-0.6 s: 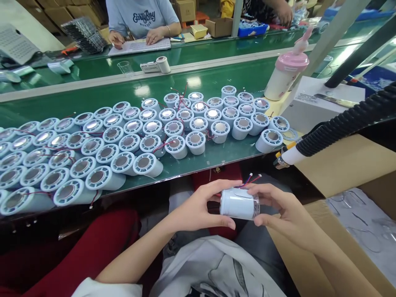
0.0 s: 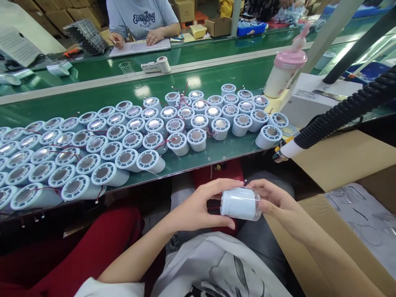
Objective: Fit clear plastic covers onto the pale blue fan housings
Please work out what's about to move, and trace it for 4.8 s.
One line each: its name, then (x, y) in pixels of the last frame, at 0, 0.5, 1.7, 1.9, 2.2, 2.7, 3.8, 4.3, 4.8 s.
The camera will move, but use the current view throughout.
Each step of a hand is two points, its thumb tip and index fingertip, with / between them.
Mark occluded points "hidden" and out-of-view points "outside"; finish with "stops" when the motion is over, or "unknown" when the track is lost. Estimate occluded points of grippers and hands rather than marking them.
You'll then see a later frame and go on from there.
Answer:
pale blue fan housing: (239, 204) (238, 208) (264, 169) (259, 168) (254, 188) (257, 203) (199, 117) (170, 75) (170, 75)
clear plastic cover: (244, 204) (243, 209) (273, 170) (268, 169) (264, 189) (261, 203) (198, 116) (170, 76) (170, 76)
pale blue fan housing: hidden hidden hidden hidden hidden hidden hidden (146, 169) (200, 202)
left hand: (236, 233)/(244, 185) (231, 237)/(242, 190) (263, 178)/(271, 147) (256, 182)/(265, 149) (253, 208)/(260, 174) (250, 225)/(258, 181) unknown
right hand: (253, 199)/(247, 192) (250, 186)/(244, 203) (266, 163)/(258, 175) (263, 164)/(253, 172) (266, 175)/(243, 195) (267, 218)/(261, 187) unknown

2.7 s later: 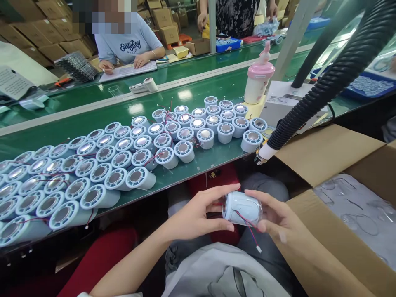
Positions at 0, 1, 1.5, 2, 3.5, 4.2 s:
pale blue fan housing: (242, 209) (203, 133) (185, 97) stops
clear plastic cover: (243, 209) (204, 134) (185, 99) stops
pale blue fan housing: hidden hidden (131, 189) (185, 216) (225, 207) (226, 211)

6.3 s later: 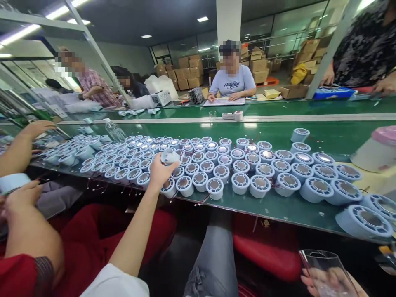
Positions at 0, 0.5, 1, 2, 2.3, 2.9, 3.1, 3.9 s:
clear plastic cover: hidden hidden hidden (298, 258) (300, 262) (309, 275) (311, 278) (312, 282)
pale blue fan housing: (215, 187) (215, 187) (232, 206) (292, 257) (292, 259) (300, 271) (301, 273) (302, 277)
left hand: (180, 163)/(171, 155) (204, 187)/(216, 177) (237, 199)/(237, 199) (290, 282)/(299, 241) (293, 287)/(297, 240) outside/(310, 251) outside/(314, 255) outside/(318, 264)

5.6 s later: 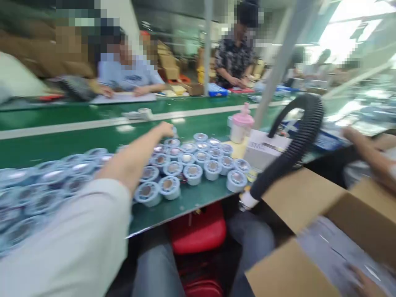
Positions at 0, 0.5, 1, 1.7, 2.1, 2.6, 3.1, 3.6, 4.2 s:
pale blue fan housing: hidden (91, 244) outside (194, 267) (199, 264) (201, 276) (203, 278) stops
clear plastic cover: hidden hidden hidden (205, 266) (205, 263) (208, 274) (210, 277) stops

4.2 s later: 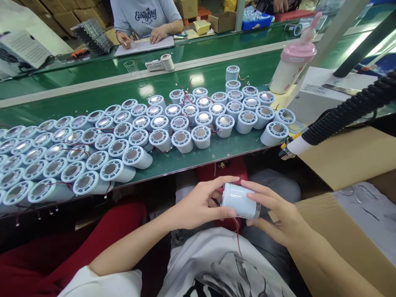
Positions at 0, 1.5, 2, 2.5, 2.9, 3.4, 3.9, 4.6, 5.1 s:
pale blue fan housing: (239, 200) (223, 65) stops
clear plastic cover: (243, 201) (223, 68) stops
pale blue fan housing: (137, 157) (137, 157) (138, 168) (182, 200) (214, 194) (227, 193) (229, 196) (232, 198) (233, 199)
clear plastic cover: hidden hidden hidden (231, 214) (235, 185) (230, 193) (233, 195) (237, 198) (238, 198)
left hand: (240, 219)/(242, 181) (168, 101)/(154, 107) (153, 170)/(140, 158) (183, 175)/(191, 188) (226, 194)/(227, 187) (230, 216)/(235, 177) (231, 221)/(236, 176) (229, 223)/(239, 179) (229, 223)/(240, 181)

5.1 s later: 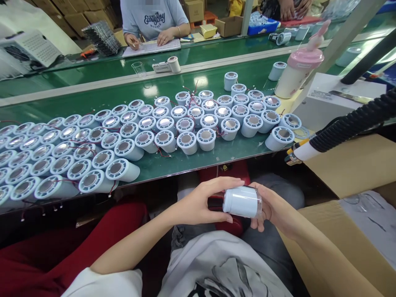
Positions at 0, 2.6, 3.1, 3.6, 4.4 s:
pale blue fan housing: (241, 202) (176, 72) stops
clear plastic cover: (246, 202) (178, 76) stops
pale blue fan housing: (123, 170) (119, 177) (131, 176) (158, 176) (219, 198)
clear plastic cover: hidden hidden hidden (245, 201) (242, 186)
left hand: (234, 227)/(246, 184) (140, 176)/(121, 169) (137, 181)/(137, 171) (156, 166)/(160, 168) (225, 184)/(231, 188)

